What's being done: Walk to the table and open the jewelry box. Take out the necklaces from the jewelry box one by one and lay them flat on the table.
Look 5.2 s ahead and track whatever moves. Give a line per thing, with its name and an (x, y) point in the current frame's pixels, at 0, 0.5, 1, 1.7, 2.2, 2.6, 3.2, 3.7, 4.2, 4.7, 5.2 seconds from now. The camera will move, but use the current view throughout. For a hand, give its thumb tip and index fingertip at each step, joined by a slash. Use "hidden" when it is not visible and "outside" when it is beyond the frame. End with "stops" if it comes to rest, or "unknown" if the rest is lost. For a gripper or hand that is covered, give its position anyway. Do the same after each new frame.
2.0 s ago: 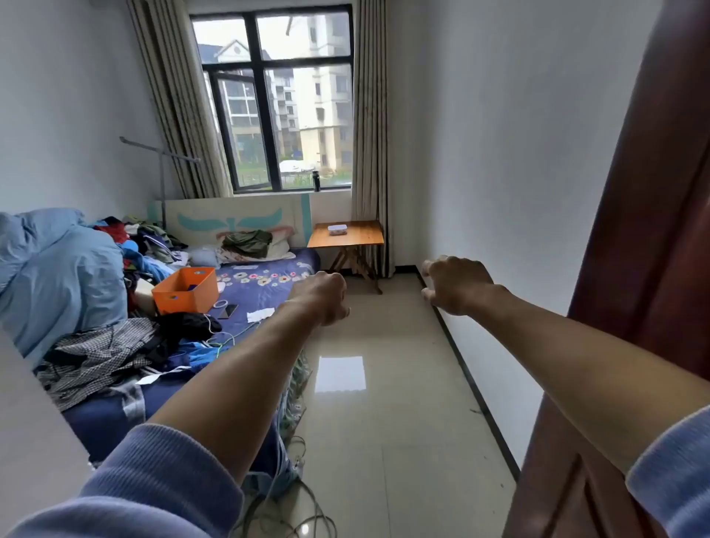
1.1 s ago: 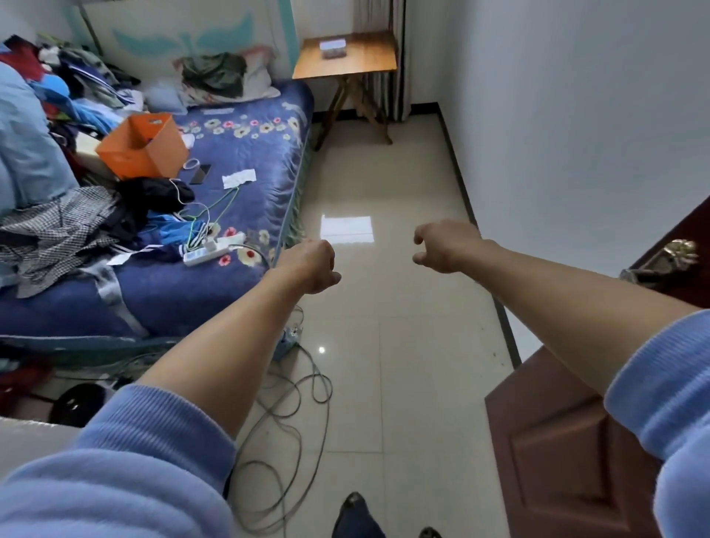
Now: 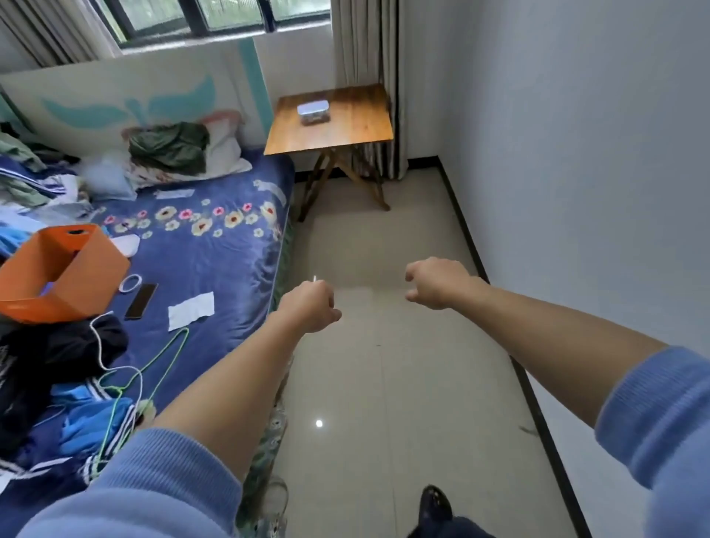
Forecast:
left hand: (341, 311)/(331, 310) (305, 201)/(299, 204) (299, 141)/(294, 143) (288, 103)/(284, 105) (291, 102)/(288, 104) (297, 106)/(295, 111) (295, 108)/(295, 112) (286, 99)/(289, 101) (292, 119)/(296, 124) stops
right hand: (406, 291)/(410, 278) (353, 183)/(357, 178) (335, 128)/(339, 127) (313, 95)/(317, 94) (317, 94)/(321, 95) (323, 98)/(328, 100) (318, 104)/(325, 106) (320, 88)/(320, 90) (324, 99)/(324, 98) (312, 104)/(312, 107) (314, 114)/(313, 116)

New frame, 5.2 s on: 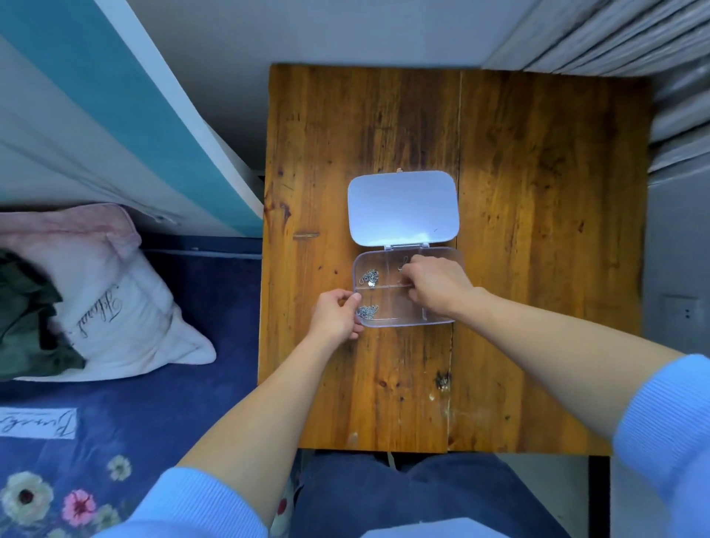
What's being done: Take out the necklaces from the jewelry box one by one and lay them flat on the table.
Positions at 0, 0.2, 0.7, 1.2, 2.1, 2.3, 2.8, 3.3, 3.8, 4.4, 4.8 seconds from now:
silver necklace with round pendant: (404, 271) (406, 274) (416, 276) (464, 300) (438, 314) (411, 330) (384, 357) (392, 389) (393, 389) (323, 354) (308, 362)
left hand: (354, 293)/(354, 296) (354, 293)/(353, 295) (351, 283)/(347, 277) (428, 291)/(434, 277) (396, 290)/(404, 310) (351, 307)/(351, 328) (301, 345)/(306, 354) (401, 342)/(382, 350) (394, 337)/(386, 345) (312, 295)/(311, 290) (315, 293)/(317, 292)
right hand: (412, 285)/(407, 282) (414, 281)/(413, 282) (443, 283)/(441, 286) (482, 309)/(478, 296) (481, 312)/(479, 334) (460, 328)/(453, 333) (395, 396)/(388, 393) (397, 421)/(397, 412) (398, 439)/(395, 443) (335, 411)/(334, 417) (306, 409)/(311, 426)

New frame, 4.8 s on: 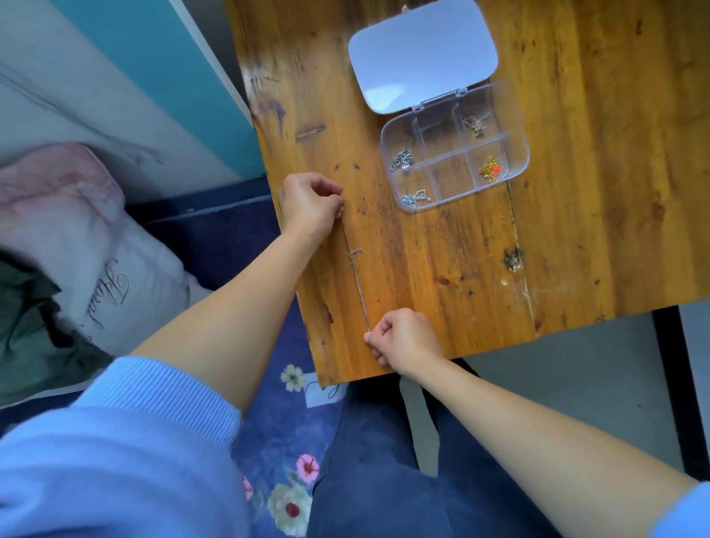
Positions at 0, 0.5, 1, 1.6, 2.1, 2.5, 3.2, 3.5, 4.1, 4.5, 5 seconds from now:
clear plastic jewelry box with white lid: (449, 131) (449, 131) (452, 126) (455, 112) stops
silver necklace with small square pendant: (414, 199) (414, 199) (421, 191) (429, 182) (460, 170) (498, 179) (514, 190) (529, 205) (546, 208) (556, 212) (530, 207)
left hand: (339, 195)/(342, 191) (373, 145)/(367, 165) (383, 131)/(380, 150) (385, 126)/(388, 142) (385, 123)/(385, 130) (444, 164)/(445, 157) (493, 174)/(486, 171) (484, 173)/(483, 165) (531, 201)/(522, 198) (536, 210)/(531, 214) (503, 199)/(506, 200)
right hand: (365, 331)/(377, 347) (443, 186)/(435, 186) (417, 192)/(410, 199) (435, 181)/(434, 186) (448, 180)/(449, 172) (504, 190)/(501, 178) (519, 186)/(522, 178) (549, 202)/(548, 195) (550, 217)/(558, 211) (568, 213)/(569, 217) (538, 222)/(549, 219)

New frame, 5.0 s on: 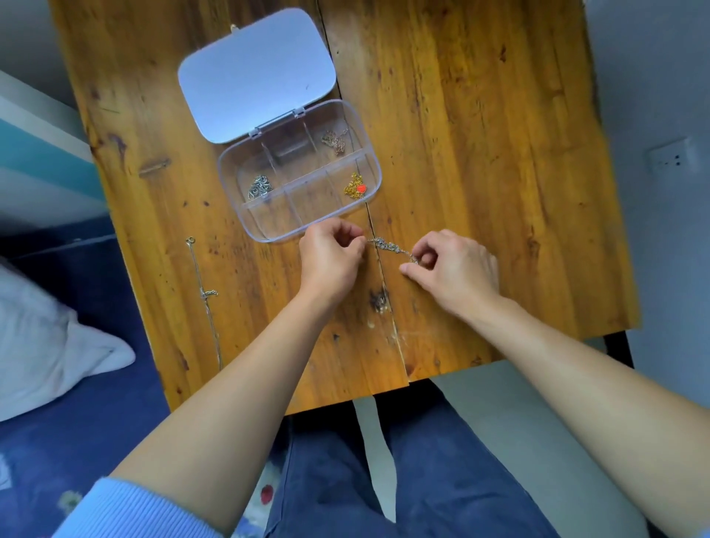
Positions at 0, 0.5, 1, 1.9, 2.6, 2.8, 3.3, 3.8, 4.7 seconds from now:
silver necklace with small square pendant: (389, 246) (376, 262) (396, 267) (261, 298) (253, 298) (248, 300) (252, 305) stops
silver necklace with oval pendant: (260, 187) (260, 187) (260, 187) (260, 187) (260, 187) (260, 187) (260, 187) (256, 193) (305, 211)
left hand: (361, 238)/(363, 239) (299, 254)/(311, 247) (340, 257)/(332, 259) (189, 251)/(195, 246) (233, 223)/(233, 221) (230, 216)/(222, 208) (235, 196)/(235, 192) (235, 195)/(236, 191) (230, 194)/(229, 183)
right hand: (400, 262)/(414, 258) (443, 268)/(441, 262) (451, 275)/(450, 255) (319, 351)/(321, 349) (253, 364)/(264, 366) (257, 362)/(271, 357) (281, 164)/(273, 167) (268, 197)/(255, 191) (341, 235)/(337, 232)

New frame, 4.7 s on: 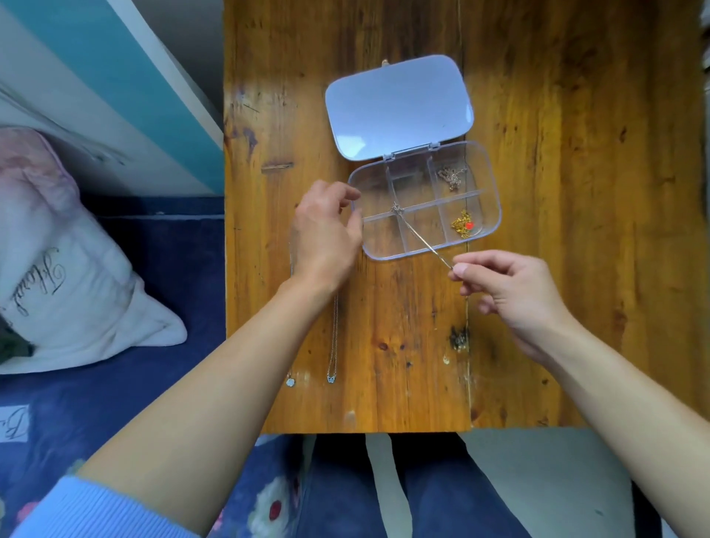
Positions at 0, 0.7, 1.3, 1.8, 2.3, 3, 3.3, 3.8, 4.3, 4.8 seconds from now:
clear plastic jewelry box with white lid: (420, 183) (420, 183) (420, 183) (420, 183) (420, 183) (420, 183) (431, 177) (433, 179) (440, 184) (485, 183)
silver necklace with oval pendant: (423, 238) (467, 265) (428, 277) (385, 318) (379, 332) stops
gold necklace with red pendant: (463, 224) (463, 224) (463, 224) (463, 224) (463, 224) (463, 224) (463, 224) (465, 227) (468, 230) (544, 224)
left hand: (357, 208)/(357, 198) (449, 244)/(444, 239) (365, 260)/(373, 263) (338, 265)/(343, 261) (372, 261)/(370, 263) (367, 206)/(365, 209) (368, 210)/(359, 204) (370, 207)/(364, 205) (372, 206)/(368, 209) (501, 231)/(497, 210)
right hand: (456, 269)/(454, 266) (495, 291)/(491, 287) (493, 290)/(488, 285) (423, 379)/(423, 370) (375, 402)/(385, 411) (478, 268)/(481, 273) (483, 202)/(476, 197) (467, 207)/(466, 196) (488, 238)/(483, 236) (592, 225)/(585, 226)

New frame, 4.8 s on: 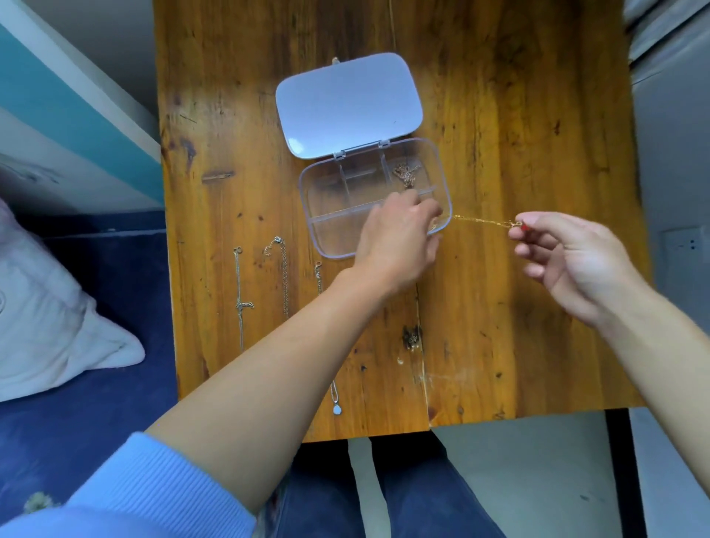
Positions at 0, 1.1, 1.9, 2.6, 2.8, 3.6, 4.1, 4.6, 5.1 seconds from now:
clear plastic jewelry box with white lid: (372, 181) (372, 181) (372, 181) (372, 181) (372, 181) (370, 154) (378, 157) stops
gold necklace with red pendant: (479, 220) (417, 270) (369, 342) (367, 327) stops
rose gold necklace: (406, 175) (406, 175) (406, 175) (406, 175) (406, 175) (428, 198) (443, 212) (463, 241) (482, 272)
left hand: (439, 229)/(436, 207) (339, 224)/(348, 240) (355, 262)/(357, 261) (342, 245)/(342, 243) (308, 203)/(311, 208) (321, 198)/(315, 203) (322, 198)/(315, 207) (429, 215)/(434, 205) (458, 241)/(458, 238)
right hand: (521, 217)/(515, 219) (477, 300)/(468, 297) (374, 400)/(387, 405) (378, 386)/(394, 383) (425, 278)/(431, 283) (404, 137)/(409, 140) (446, 208)/(447, 199) (485, 245)/(491, 237) (501, 287)/(507, 278)

